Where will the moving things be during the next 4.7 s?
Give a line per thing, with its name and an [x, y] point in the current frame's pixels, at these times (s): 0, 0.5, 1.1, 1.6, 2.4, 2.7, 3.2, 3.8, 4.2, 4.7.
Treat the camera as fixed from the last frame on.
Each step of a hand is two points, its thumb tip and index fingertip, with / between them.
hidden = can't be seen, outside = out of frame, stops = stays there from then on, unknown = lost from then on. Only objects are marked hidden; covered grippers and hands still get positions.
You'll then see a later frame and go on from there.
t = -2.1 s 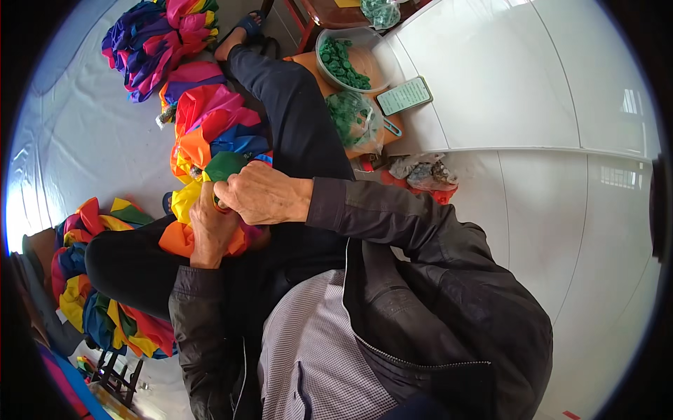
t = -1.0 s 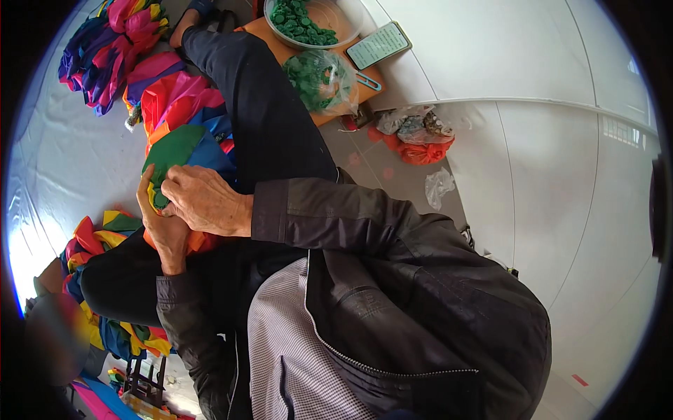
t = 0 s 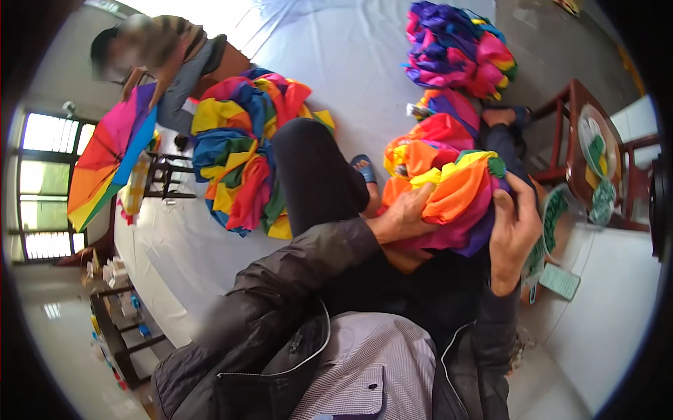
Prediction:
rainbow folding umbrella: [454, 202] [290, 33] [244, 147] [226, 107] stops
rainbow folding umbrella: hidden [420, 225] [420, 225] [420, 225] [418, 226] [415, 223] [425, 213] [437, 195] [445, 192] [439, 180]
left hand: [439, 226]/[439, 184] [301, 55]/[270, 39] [234, 156]/[224, 140] [281, 98]/[273, 86] [385, 123]/[386, 118] [383, 128]/[387, 126] [396, 133]/[399, 131] [408, 200]/[406, 181] [419, 171]/[420, 161] [411, 139]/[423, 144]
right hand: [501, 188]/[507, 176] [474, 205]/[472, 203] [460, 215]/[460, 216] [457, 199]/[457, 201] [427, 229]/[428, 227] [423, 220]/[422, 219] [425, 194]/[427, 193] [445, 154]/[438, 156] [482, 147]/[484, 143] [440, 195]/[446, 192]

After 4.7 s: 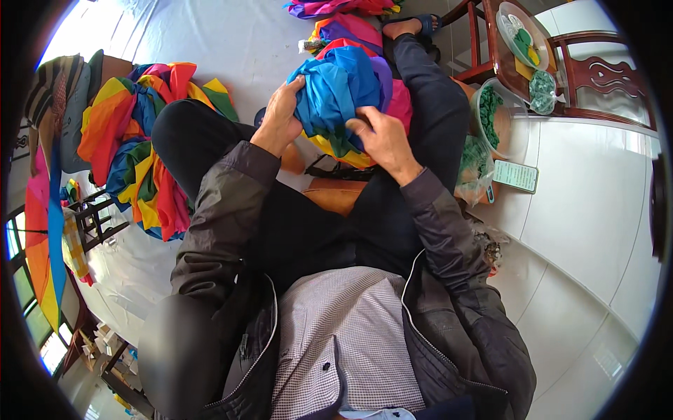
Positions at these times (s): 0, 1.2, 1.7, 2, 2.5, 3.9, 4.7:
rainbow folding umbrella: [345, 105] [358, 110] [358, 123] [352, 125] [348, 129] [327, 130] [328, 132]
left hand: [303, 74]/[320, 74] [321, 100]/[327, 95] [346, 130]/[359, 133] [355, 144]/[356, 135] [349, 124]/[352, 123] [345, 136]/[340, 122] [347, 139]/[335, 121]
right hand: [354, 120]/[359, 115] [400, 80]/[402, 82] [382, 88]/[382, 87] [368, 97]/[367, 94] [358, 98]/[362, 98] [358, 113]/[364, 118] [357, 117]/[367, 128]

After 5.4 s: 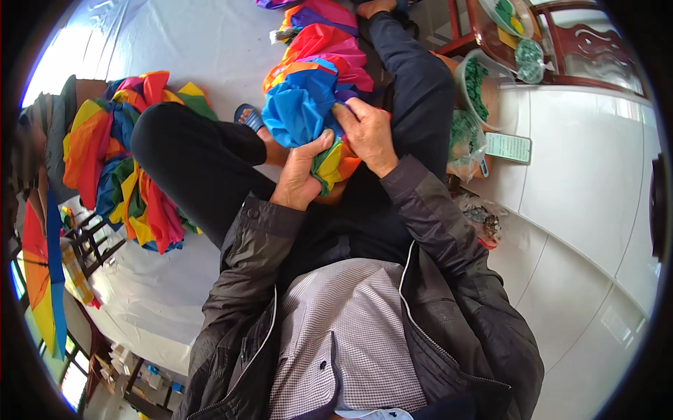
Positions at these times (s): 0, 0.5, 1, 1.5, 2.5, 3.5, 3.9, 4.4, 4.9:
small green plastic cap: hidden hidden hidden hidden [441, 94] [347, 139] [337, 144] stops
left hand: [329, 133]/[330, 126] [312, 134]/[310, 124] [320, 138]/[315, 128] [324, 137]/[318, 127] [320, 134]/[312, 122] [315, 127]/[314, 120] [320, 128]/[319, 123] [324, 131]/[321, 124] [329, 134]/[318, 121]
right hand: [331, 109]/[341, 117] [433, 75]/[432, 74] [464, 84]/[464, 80] [462, 82]/[463, 81] [442, 95]/[446, 91] [353, 141]/[355, 134] [347, 146]/[350, 139] [346, 146]/[352, 140] [347, 142]/[356, 139]

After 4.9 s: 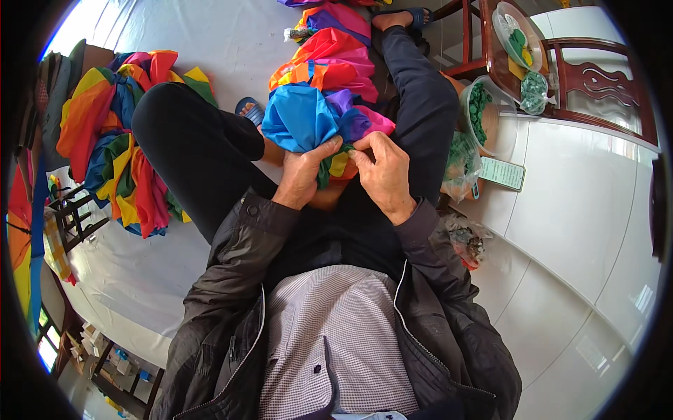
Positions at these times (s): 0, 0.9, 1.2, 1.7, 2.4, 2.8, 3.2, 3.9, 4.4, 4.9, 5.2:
left hand: [337, 138]/[328, 124] [346, 151]/[335, 127] [344, 156]/[337, 131] [339, 148]/[340, 129] [340, 154]/[338, 144] stops
right hand: [354, 149]/[363, 147] [356, 152]/[373, 146] [351, 152]/[367, 152] [342, 154]/[352, 155] [347, 149]/[360, 149] [349, 146]/[362, 150] [355, 141]/[367, 147] [356, 149]/[362, 146] [353, 150]/[359, 143] [344, 157]/[354, 161] [339, 164]/[354, 171]

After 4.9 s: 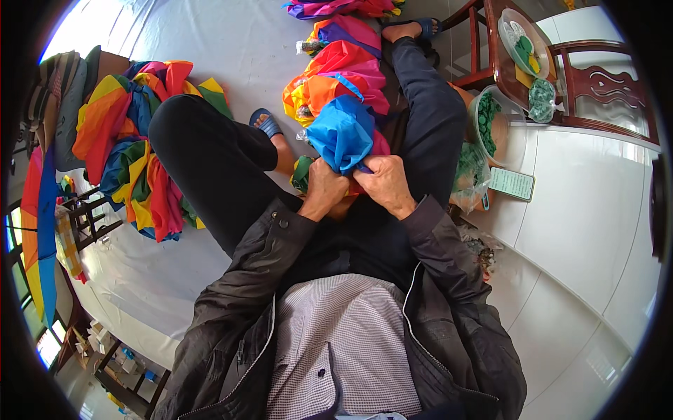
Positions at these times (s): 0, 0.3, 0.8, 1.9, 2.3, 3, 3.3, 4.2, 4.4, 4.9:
rainbow folding umbrella: [341, 143] [338, 144] [348, 142] [352, 161] [359, 154] [359, 159] [366, 156] [358, 155] stops
left hand: [351, 165]/[347, 155] [350, 163]/[347, 153] [353, 184]/[353, 179] [349, 184]/[337, 177] [355, 184]/[342, 175] [345, 179]/[346, 163] [348, 178]/[354, 161] [341, 180]/[342, 166] stops
right hand: [354, 169]/[364, 173] [348, 176]/[363, 183] [340, 171]/[348, 169] [357, 178]/[355, 167] [357, 177]/[356, 166] [479, 88]/[475, 84] [539, 61]/[539, 61] [514, 55]/[520, 57] [521, 55]/[523, 56] [533, 56]/[533, 55]

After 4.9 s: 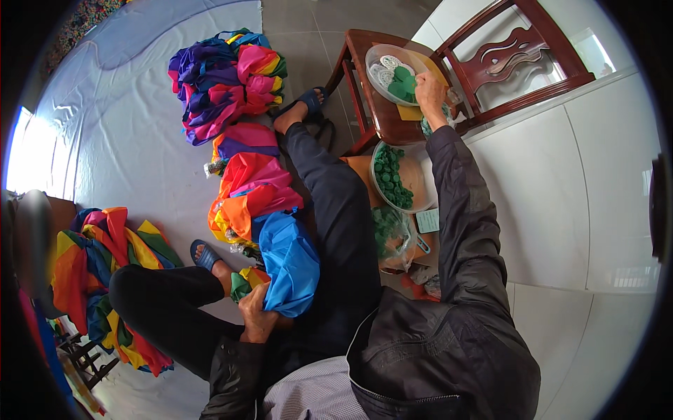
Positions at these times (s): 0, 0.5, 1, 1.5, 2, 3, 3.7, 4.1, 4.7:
rainbow folding umbrella: [282, 268] [284, 270] [285, 286] [275, 285] stops
green fabric disc: [408, 84] [388, 95] [250, 251] [272, 274] [270, 281] [271, 288] [278, 294] stops
left hand: [278, 296]/[273, 284] [280, 296]/[279, 282] [284, 304]/[286, 286] [287, 304]/[280, 288] [282, 304]/[268, 293] [284, 301]/[266, 286] [285, 307]/[268, 293] stops
right hand: [418, 79]/[417, 77] [395, 91]/[394, 89] [251, 241]/[251, 240] [275, 270]/[277, 266] [277, 275]/[275, 272] [279, 286]/[275, 283] [283, 294]/[277, 291] stops

